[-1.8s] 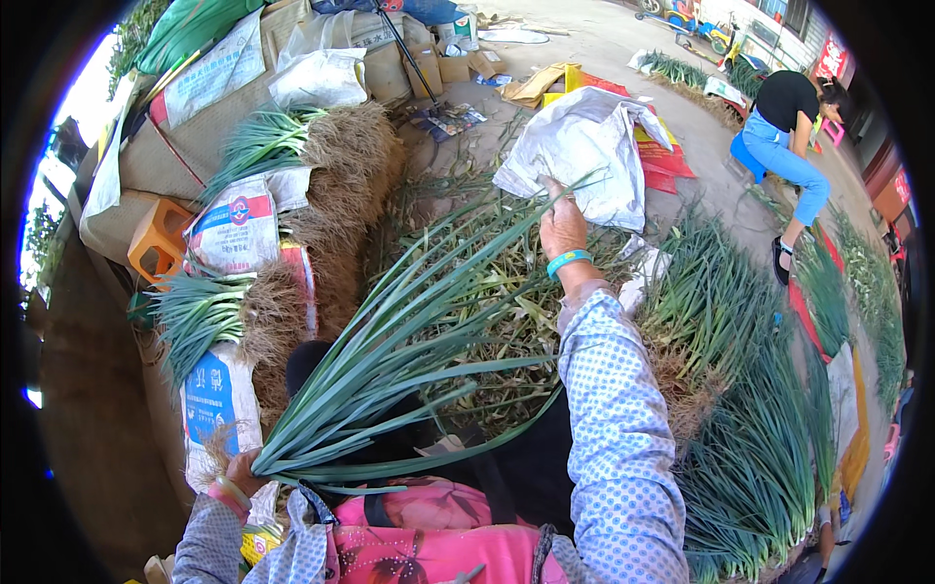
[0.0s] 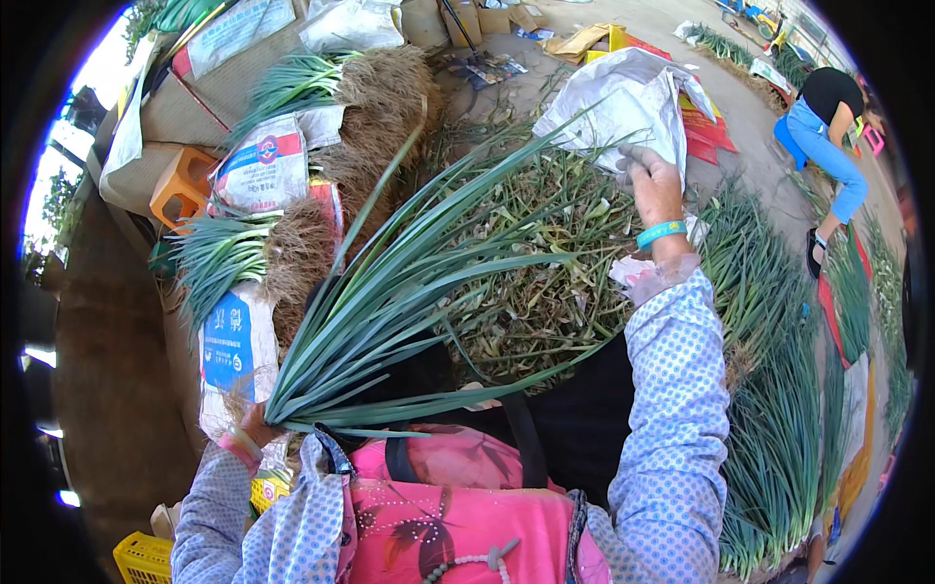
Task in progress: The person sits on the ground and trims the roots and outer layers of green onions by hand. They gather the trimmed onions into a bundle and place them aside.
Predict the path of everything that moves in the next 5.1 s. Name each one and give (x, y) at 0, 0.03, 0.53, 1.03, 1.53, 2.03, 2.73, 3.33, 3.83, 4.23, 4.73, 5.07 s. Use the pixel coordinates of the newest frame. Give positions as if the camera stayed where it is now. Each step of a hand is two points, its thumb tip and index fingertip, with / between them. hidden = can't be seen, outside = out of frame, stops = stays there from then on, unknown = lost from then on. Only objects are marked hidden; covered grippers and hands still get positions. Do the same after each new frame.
bunch of green onions: (383, 307) (382, 304) (370, 299) (366, 302) (364, 298) (359, 299) (363, 289) (344, 314) (342, 305) (345, 299) (344, 297) (354, 308)
left hand: (288, 430)/(291, 409) (290, 431)/(292, 410) (297, 437)/(298, 412) (299, 437)/(299, 411) (300, 435)/(300, 414) (300, 435)/(301, 413) (299, 435)/(300, 411) (282, 458)/(296, 425) (280, 452)/(285, 440) (281, 455)/(288, 439) (283, 458)/(291, 439) (279, 466)/(286, 439)
right hand: (634, 158)/(622, 149) (633, 161)/(622, 150) (586, 213)/(586, 214) (503, 276)/(497, 263) (521, 261)/(512, 263) (529, 283)/(526, 277) (495, 275)/(499, 273) (576, 197)/(575, 209) (597, 191)/(595, 183) (635, 168)/(631, 157) (599, 206)/(596, 206) (556, 196)/(551, 197)

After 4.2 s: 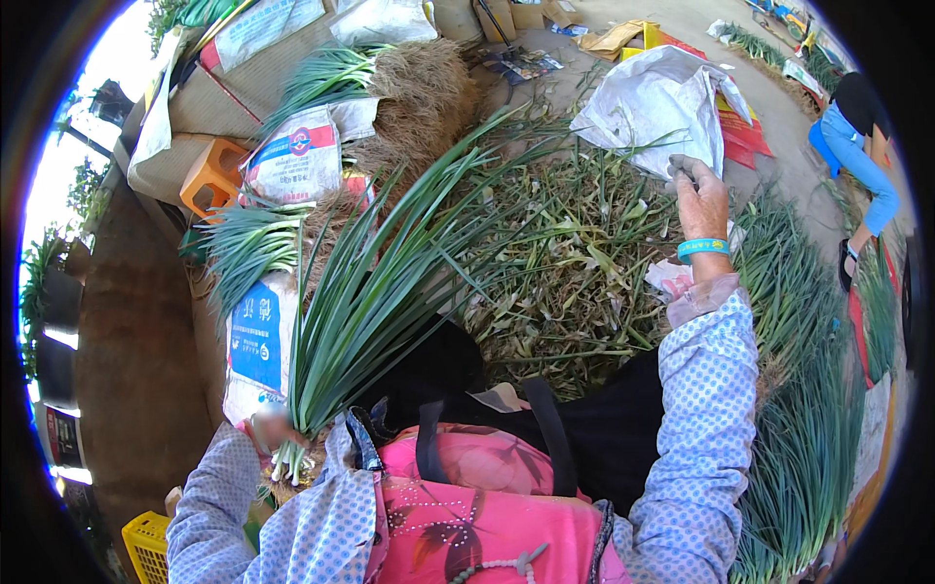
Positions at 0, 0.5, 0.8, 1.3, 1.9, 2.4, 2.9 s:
bunch of green onions: (377, 292) (376, 290) (386, 301) (382, 307) (378, 312) (386, 306) (373, 327)
left hand: (304, 445)/(312, 429) (305, 449)/(315, 429) (300, 457)/(310, 429) (297, 466)/(310, 434) (298, 466)/(313, 431) (298, 467)/(313, 429) (291, 457)/(303, 423)
right hand: (677, 170)/(672, 159) (638, 208)/(635, 207) (595, 196)/(589, 196) (637, 155)/(631, 151) (570, 246)/(567, 251) (584, 203)/(580, 197) (602, 200)/(598, 190)

